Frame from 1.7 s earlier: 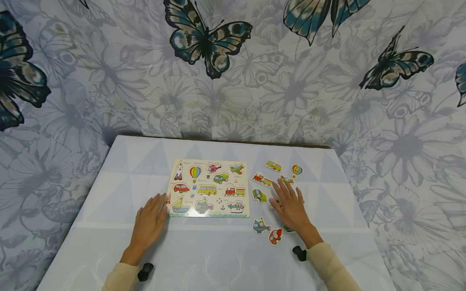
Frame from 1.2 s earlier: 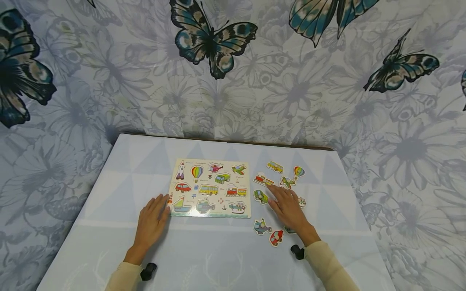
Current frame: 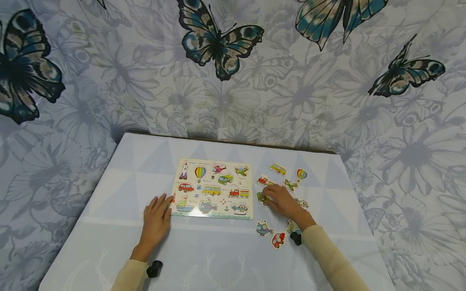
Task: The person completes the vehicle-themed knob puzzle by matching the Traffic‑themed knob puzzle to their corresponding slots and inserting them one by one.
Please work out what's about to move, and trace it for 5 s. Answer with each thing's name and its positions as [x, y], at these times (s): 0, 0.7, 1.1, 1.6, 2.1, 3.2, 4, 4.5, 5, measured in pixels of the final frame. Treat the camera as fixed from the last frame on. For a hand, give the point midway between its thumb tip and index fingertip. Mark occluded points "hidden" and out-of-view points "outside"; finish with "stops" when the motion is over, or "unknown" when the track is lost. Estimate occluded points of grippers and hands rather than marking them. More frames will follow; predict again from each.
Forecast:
green truck puzzle piece: [263, 197] [263, 198] [263, 198] [262, 198] [258, 191] [237, 180] [224, 180] stops
right hand: [262, 202] [260, 202] [260, 203] [261, 200] [256, 193] [238, 183] [224, 181] stops

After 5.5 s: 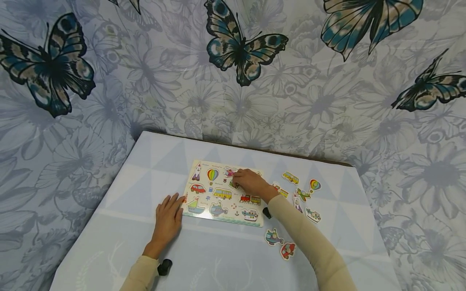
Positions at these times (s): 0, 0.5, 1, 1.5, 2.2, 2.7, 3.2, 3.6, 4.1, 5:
right hand: [235, 187] [234, 188] [237, 182] [250, 181] [268, 187] [276, 189] stops

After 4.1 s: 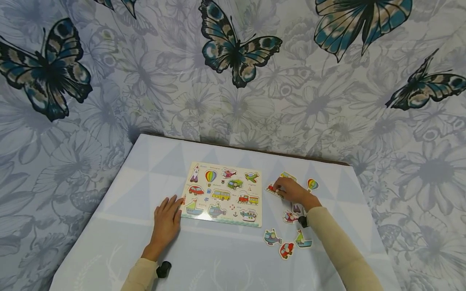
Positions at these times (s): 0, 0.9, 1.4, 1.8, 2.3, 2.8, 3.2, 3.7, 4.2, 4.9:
red and yellow train puzzle piece: [275, 191] [271, 190] [265, 191] [260, 194] [255, 196] [249, 199] stops
right hand: [275, 192] [272, 191] [266, 191] [260, 195] [254, 198] [248, 200] [247, 202] [246, 202] [246, 203] [250, 197]

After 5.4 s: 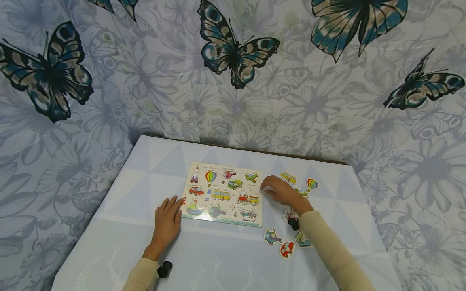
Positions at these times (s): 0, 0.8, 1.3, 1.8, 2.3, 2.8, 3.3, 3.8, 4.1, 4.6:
green and yellow airplane puzzle piece: [303, 193] hidden hidden [301, 194] [300, 194] [300, 193] [301, 193] [299, 193] [295, 189] [288, 185]
right hand: [263, 192] [281, 190] [293, 191] [299, 192] [301, 194] [301, 194] [301, 195] [299, 194] [295, 191] [287, 187]

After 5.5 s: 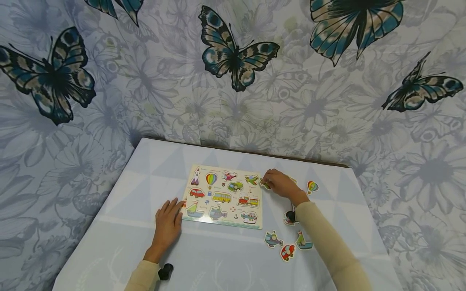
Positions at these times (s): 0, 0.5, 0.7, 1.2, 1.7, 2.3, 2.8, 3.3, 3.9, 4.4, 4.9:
green and yellow airplane puzzle piece: [267, 184] [259, 182] [255, 181] [252, 180] stops
right hand: [264, 185] [257, 184] [254, 183] [250, 182] [249, 182] [249, 182] [249, 182] [249, 182] [260, 179] [274, 178] [283, 179]

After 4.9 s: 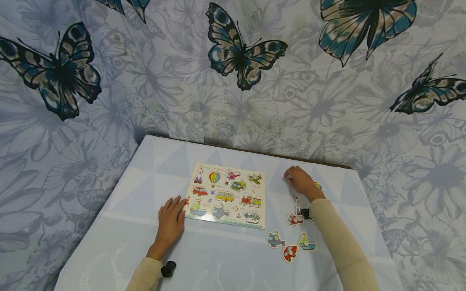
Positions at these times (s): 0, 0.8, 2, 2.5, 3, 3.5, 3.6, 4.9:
yellow bus puzzle piece: hidden [291, 180] [291, 180] [287, 179] [280, 178] [271, 177] [269, 177] [239, 190]
right hand: [287, 179] [293, 182] [292, 182] [290, 180] [281, 179] [273, 179] [269, 179] [240, 192]

